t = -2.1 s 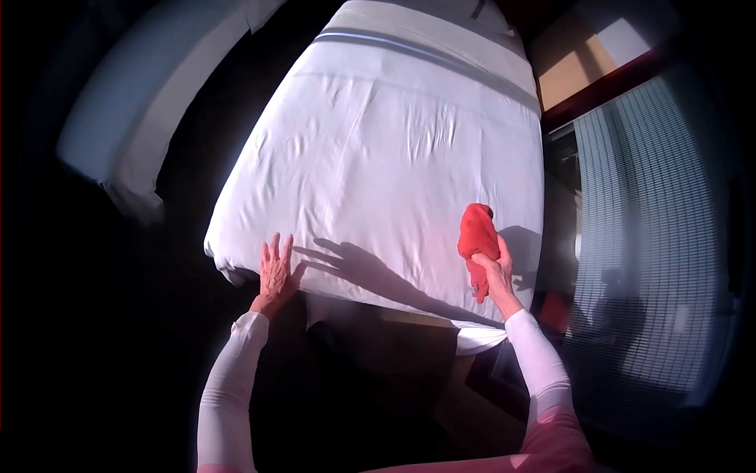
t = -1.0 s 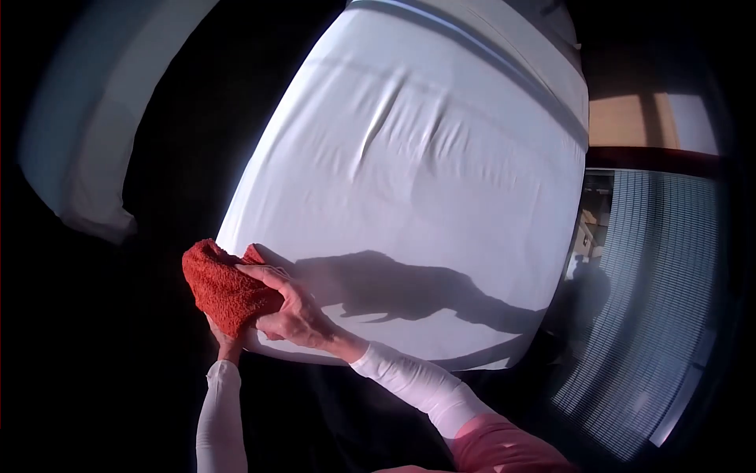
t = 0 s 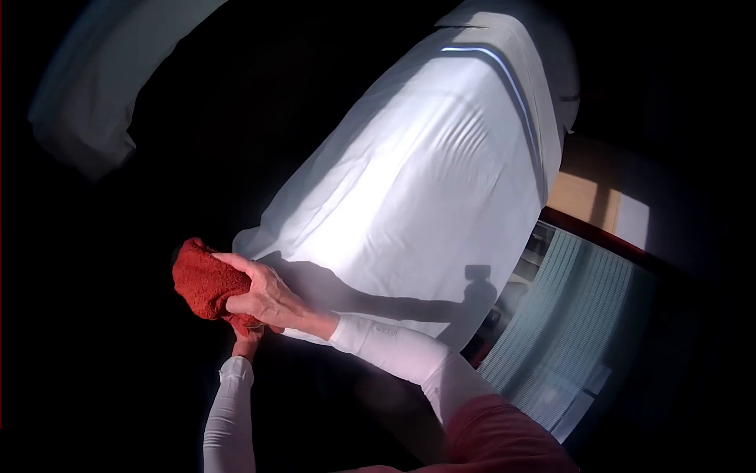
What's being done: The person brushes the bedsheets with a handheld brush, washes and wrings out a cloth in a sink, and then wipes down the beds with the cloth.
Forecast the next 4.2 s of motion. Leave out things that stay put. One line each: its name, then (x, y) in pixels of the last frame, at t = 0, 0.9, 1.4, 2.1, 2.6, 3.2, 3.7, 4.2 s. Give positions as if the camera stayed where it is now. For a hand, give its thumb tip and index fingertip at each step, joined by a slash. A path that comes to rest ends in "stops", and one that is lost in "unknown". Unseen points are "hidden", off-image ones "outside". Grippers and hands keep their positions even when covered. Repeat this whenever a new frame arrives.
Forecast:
red cloth: (210, 283) (259, 240) (434, 84) (191, 271) (262, 406) outside hidden hidden
left hand: (227, 297)/(235, 280) (237, 256)/(235, 260) (225, 276)/(223, 278) (147, 298)/(147, 298) unknown
right hand: (233, 300)/(217, 251) (286, 255)/(270, 215) (418, 104)/(420, 76) (208, 303)/(206, 256) (257, 408)/(260, 384) outside/(225, 466) unknown

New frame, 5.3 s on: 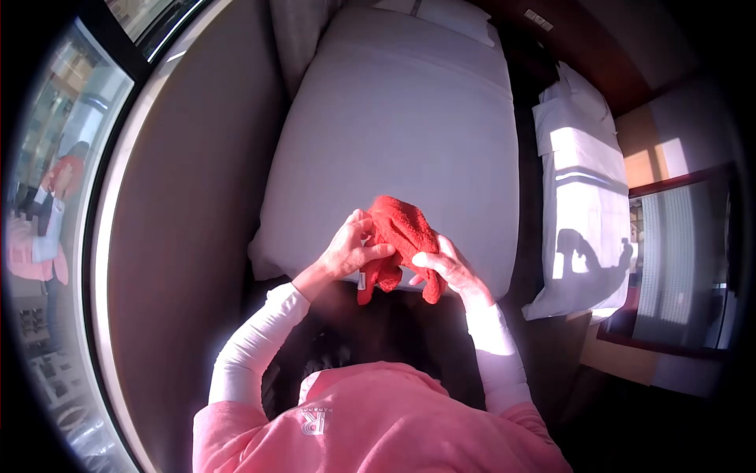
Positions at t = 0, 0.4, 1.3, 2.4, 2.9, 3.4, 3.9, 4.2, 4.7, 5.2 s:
red cloth: (399, 240) (390, 247) (384, 141) (437, 156) (447, 302) (488, 162) (488, 334) (513, 325) (528, 197) (483, 345)
left hand: (389, 248)/(378, 237) (386, 230)/(375, 221) (360, 150)/(369, 143) (416, 163)/(423, 153) (426, 291)/(431, 294) (468, 162)/(477, 154) (474, 332)/(477, 330) (529, 352)/(523, 339) (467, 318)/(479, 303) (459, 316)/(478, 302)
right hand: (420, 257)/(405, 229) (447, 255)/(447, 215) (412, 157)/(409, 148) (459, 171)/(455, 159) (474, 297)/(467, 297) (508, 181)/(503, 167) (503, 339)/(498, 334) (525, 333)/(518, 333) (524, 204)/(532, 191) (476, 344)/(474, 337)

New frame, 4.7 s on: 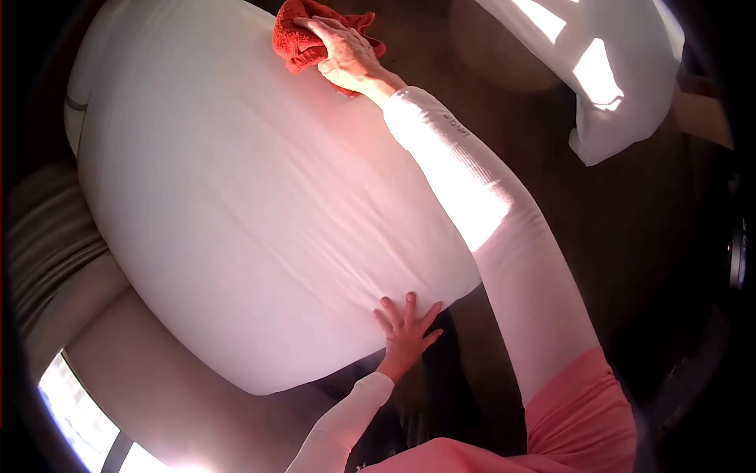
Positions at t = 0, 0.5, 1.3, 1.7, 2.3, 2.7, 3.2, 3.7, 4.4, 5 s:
red cloth: (313, 38) (532, 276) (361, 202) (368, 412) (161, 287) (211, 381) (142, 298) (233, 412) (276, 384) (262, 411)
left hand: (439, 331)/(440, 304) (434, 319)/(439, 298) (383, 330)/(367, 298) (213, 271)/(194, 258) (264, 406)/(254, 402) (217, 353)/(222, 344) (328, 394)/(328, 386) (343, 394)/(344, 391) (420, 404)/(419, 398) (417, 412)/(415, 408)
right hand: (328, 56)/(299, 23) (518, 284)/(512, 270) (380, 251)/(348, 238) (367, 407)/(362, 393) (182, 301)/(167, 301) (215, 382)/(208, 380) (146, 300)/(139, 298) (231, 411)/(228, 405) (290, 391)/(283, 390) (277, 408)/(266, 415)

